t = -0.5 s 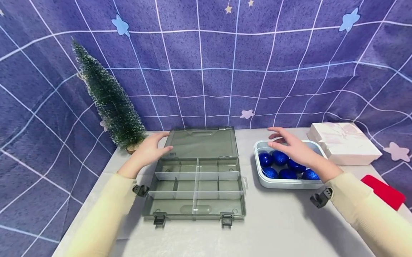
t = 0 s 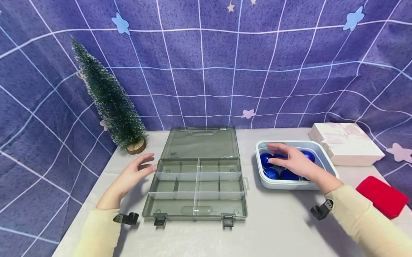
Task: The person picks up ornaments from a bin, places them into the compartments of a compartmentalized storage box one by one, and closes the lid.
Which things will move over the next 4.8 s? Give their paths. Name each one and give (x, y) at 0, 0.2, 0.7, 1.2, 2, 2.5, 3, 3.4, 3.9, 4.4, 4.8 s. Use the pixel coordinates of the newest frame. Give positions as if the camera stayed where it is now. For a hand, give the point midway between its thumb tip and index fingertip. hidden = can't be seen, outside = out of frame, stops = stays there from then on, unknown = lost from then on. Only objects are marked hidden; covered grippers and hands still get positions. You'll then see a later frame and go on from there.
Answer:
glossy blue ball ornament: (266, 160) (266, 160) (267, 160) (267, 159) (263, 148) (228, 151) (196, 161) (186, 164) (187, 166) (183, 168) (183, 168)
left hand: (150, 160) (149, 168) (151, 174) stops
right hand: (264, 152) (263, 155) (261, 157) (261, 158) (260, 147) (227, 150) (194, 159) (183, 162) (184, 164) (186, 162) (194, 156)

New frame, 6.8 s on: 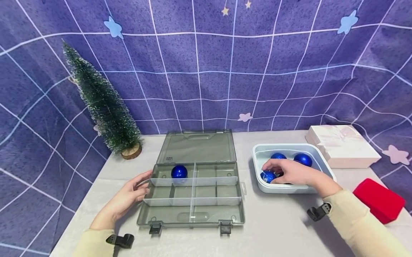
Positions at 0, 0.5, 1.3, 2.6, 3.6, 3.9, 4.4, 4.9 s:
glittery blue ball ornament: (268, 176) (272, 165) (237, 161) (216, 172) (205, 173) stops
matte blue ball ornament: (286, 179) (286, 179) (286, 179) (286, 179) (286, 179) (286, 179) (268, 169) (269, 163)
right hand: (262, 176) (268, 162) (234, 158) (213, 170) (264, 159) (266, 161) (262, 169) (264, 162)

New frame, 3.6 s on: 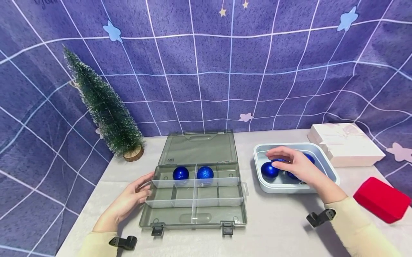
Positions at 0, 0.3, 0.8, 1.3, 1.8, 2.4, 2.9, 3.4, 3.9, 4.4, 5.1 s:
matte blue ball ornament: (269, 170) (269, 170) (270, 169) (270, 163) (256, 155) (203, 170) (173, 181) (163, 186) (162, 188) (162, 193) (162, 193)
right hand: (265, 159) (267, 161) (264, 169) (265, 162) (255, 153) (200, 169) (169, 179) (158, 183) (156, 185) (159, 181) (191, 164)

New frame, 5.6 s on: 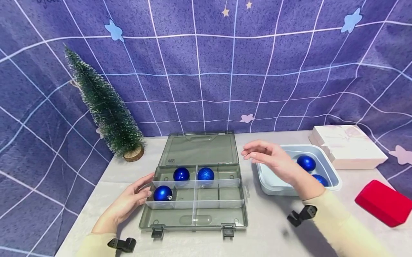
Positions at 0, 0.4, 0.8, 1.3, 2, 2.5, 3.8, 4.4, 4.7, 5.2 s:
glittery blue ball ornament: (281, 163) (281, 163) (281, 163) (279, 164) (273, 156) (249, 159) (188, 186) (185, 193) stops
right hand: (242, 152) (269, 148) (279, 154) (275, 160) (272, 152) (248, 155) (184, 181) (184, 181) (190, 177) (219, 168)

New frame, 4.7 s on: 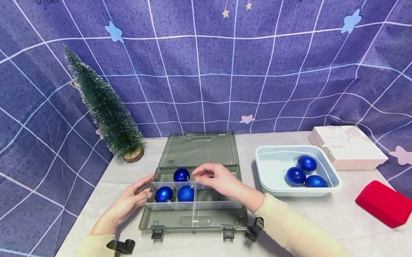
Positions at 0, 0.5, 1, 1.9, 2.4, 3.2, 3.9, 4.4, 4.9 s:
glossy blue ball ornament: (295, 176) (295, 176) (295, 176) (295, 176) (296, 178) (280, 165) (232, 182) (213, 188) (209, 190)
right hand: (190, 178) (220, 169) (267, 162) (290, 168) (287, 176) (277, 162) (228, 179) (208, 186) (203, 188)

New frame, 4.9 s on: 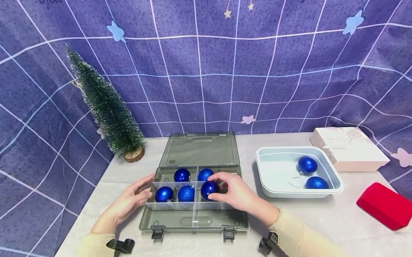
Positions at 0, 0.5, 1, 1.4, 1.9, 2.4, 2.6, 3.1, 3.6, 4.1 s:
matte blue ball ornament: (307, 164) (307, 164) (307, 164) (307, 164) (307, 164) (306, 166) (303, 166) (299, 166) (294, 159) (267, 164)
right hand: (204, 188) (205, 189) (231, 168) (268, 153) (301, 149) (298, 155) (297, 160) (292, 162) (290, 154) (264, 161)

